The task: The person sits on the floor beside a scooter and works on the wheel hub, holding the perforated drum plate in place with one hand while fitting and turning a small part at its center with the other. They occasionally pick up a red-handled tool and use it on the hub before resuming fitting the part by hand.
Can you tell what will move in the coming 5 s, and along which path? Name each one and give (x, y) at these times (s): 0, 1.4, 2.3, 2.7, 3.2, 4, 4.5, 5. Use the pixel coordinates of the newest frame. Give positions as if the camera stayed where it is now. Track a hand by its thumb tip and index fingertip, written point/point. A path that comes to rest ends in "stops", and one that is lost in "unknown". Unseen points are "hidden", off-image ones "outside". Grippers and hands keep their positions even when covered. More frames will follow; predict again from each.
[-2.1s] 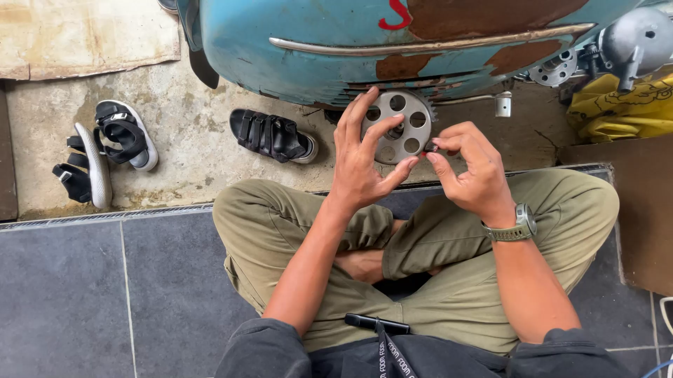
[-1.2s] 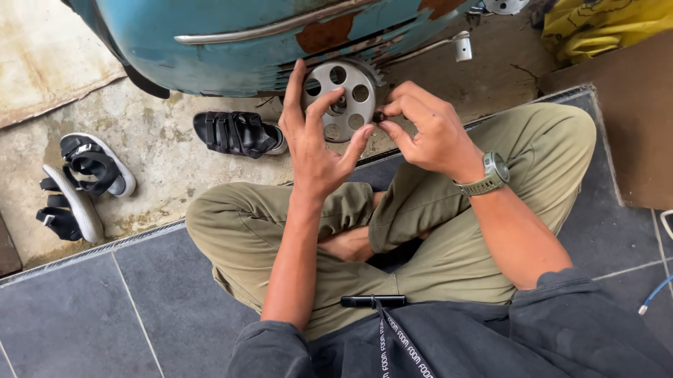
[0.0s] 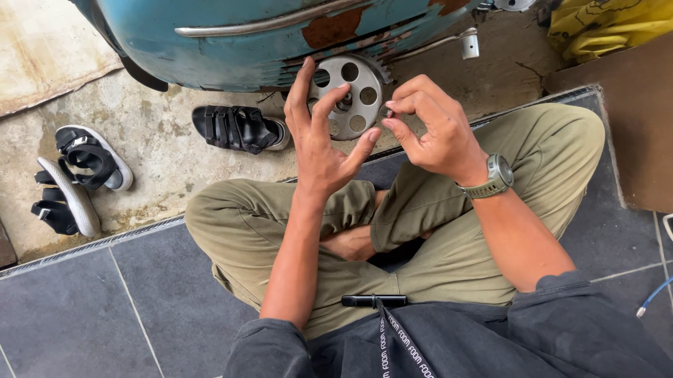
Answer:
right hand: (387, 122)/(394, 112) (394, 115)/(397, 104) (390, 118)/(393, 105) (396, 112)/(396, 99) (389, 118)/(391, 103) (394, 114)/(398, 102) (388, 123)/(393, 110) (390, 110)/(396, 98)

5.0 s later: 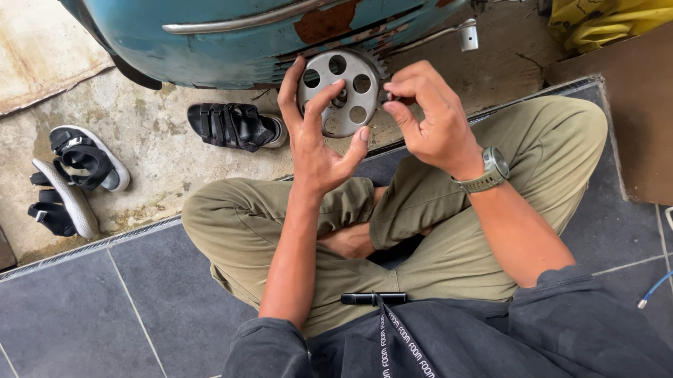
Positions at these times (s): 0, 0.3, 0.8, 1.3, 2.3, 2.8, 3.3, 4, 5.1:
left hand: (367, 132)/(342, 84) (365, 133)/(341, 85) (373, 130)/(342, 83) (371, 130)/(342, 86) (377, 129)/(343, 84) (370, 131)/(344, 86) (366, 134)/(343, 86) (365, 130)/(324, 81) (377, 124)/(311, 78)
right hand: (387, 105)/(393, 92) (394, 102)/(392, 88) (393, 107)/(388, 91) (398, 106)/(389, 89) (394, 108)/(388, 96) (399, 105)/(390, 91) (390, 111)/(385, 99) (394, 107)/(391, 90) (401, 100)/(400, 84)

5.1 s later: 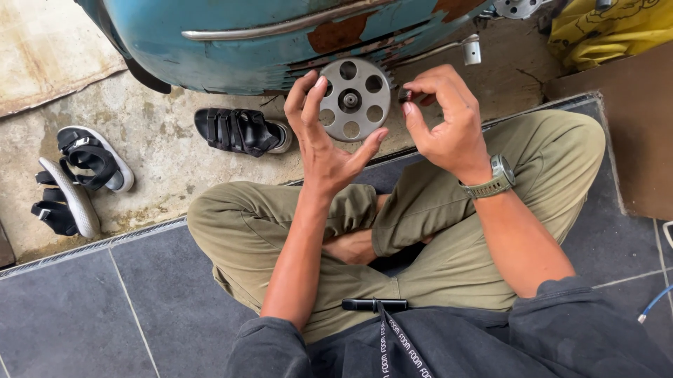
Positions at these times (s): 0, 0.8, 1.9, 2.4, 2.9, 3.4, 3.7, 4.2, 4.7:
red-handled blade tool: (405, 96) (399, 106) (396, 113) (396, 115) (390, 121) (395, 117) (397, 114) (389, 122) (403, 105)
right hand: (409, 107)/(409, 91) (404, 118)/(406, 101) (403, 122)/(408, 113) (402, 126)/(406, 115) (397, 132)/(401, 121) (397, 124)/(402, 116) (401, 125)/(407, 115) (398, 131)/(400, 121) (409, 113)/(415, 103)

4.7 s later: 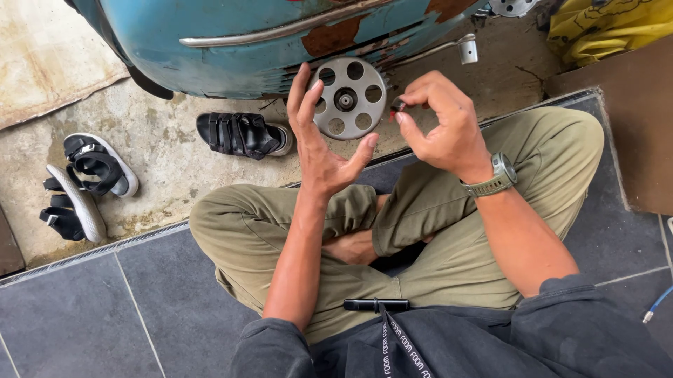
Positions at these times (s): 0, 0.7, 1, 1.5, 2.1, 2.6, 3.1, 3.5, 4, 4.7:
red-handled blade tool: (396, 108) (392, 111) (388, 118) (382, 128) (389, 111) (391, 118) (391, 107) (390, 111) (390, 107) (388, 114)
left hand: (376, 137)/(319, 82) (377, 133)/(319, 83) (372, 131)/(313, 85) (370, 133)/(317, 87) (371, 135)/(318, 91) (371, 136)/(320, 93) (369, 137)/(321, 93) (362, 140)/(325, 91) (380, 129)/(321, 86) (374, 130)/(333, 86)
right hand: (403, 116)/(408, 106) (397, 122)/(400, 111) (394, 128)/(398, 117) (388, 137)/(391, 127) (397, 118)/(403, 102) (400, 125)/(400, 111) (396, 115)/(400, 101) (398, 120)/(396, 107) (395, 110)/(395, 101) (392, 118)/(395, 107)

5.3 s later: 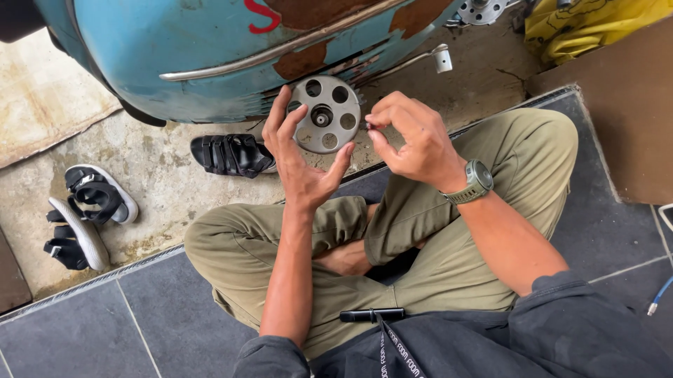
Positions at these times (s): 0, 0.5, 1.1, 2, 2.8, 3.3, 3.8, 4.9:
red-handled blade tool: (367, 126) (361, 138) (368, 131) (372, 131) (363, 136) (379, 121) (377, 124) (370, 110)
left hand: (356, 142)/(308, 106) (353, 144)/(299, 107) (349, 145)/(303, 109) (359, 145)/(300, 101) (355, 141)/(301, 103) (356, 141)/(301, 102) (366, 144)/(302, 101) (354, 137)/(285, 101)
right hand: (371, 130)/(374, 126) (365, 144)/(367, 140) (370, 137)/(371, 131) (370, 134)/(370, 127) (366, 138)/(367, 134) (376, 123)/(377, 119) (372, 128)/(371, 120) (371, 116)/(373, 108)

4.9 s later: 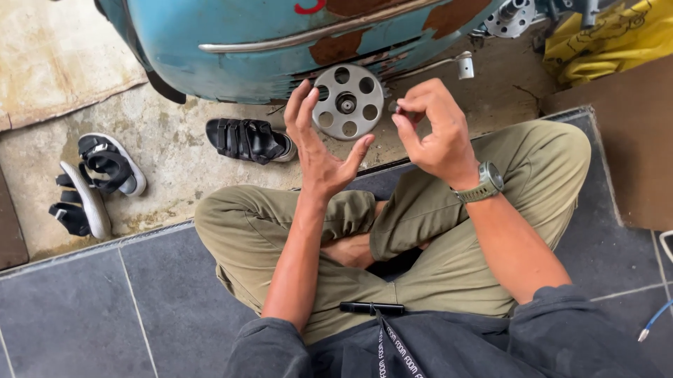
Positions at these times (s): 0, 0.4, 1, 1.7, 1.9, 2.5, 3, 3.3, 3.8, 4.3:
red-handled blade tool: (396, 108) (392, 116) (396, 120) (397, 118) (386, 145) (412, 127) (422, 121) (420, 122) (435, 108) (425, 111)
left hand: (376, 133)/(315, 89) (376, 134)/(309, 89) (369, 134)/(303, 85) (361, 133)/(308, 81) (360, 131)/(309, 81) (359, 131)/(309, 80) (355, 132)/(311, 80) (369, 132)/(306, 80) (358, 133)/(309, 83) (367, 131)/(305, 82)
right hand: (397, 114)/(399, 106) (391, 119)/(393, 106) (404, 112)/(410, 89) (394, 126)/(394, 104) (374, 143)/(370, 122) (395, 126)/(383, 107) (399, 121)/(390, 105) (384, 130)/(375, 115) (399, 114)/(390, 100) (386, 122)/(376, 111)

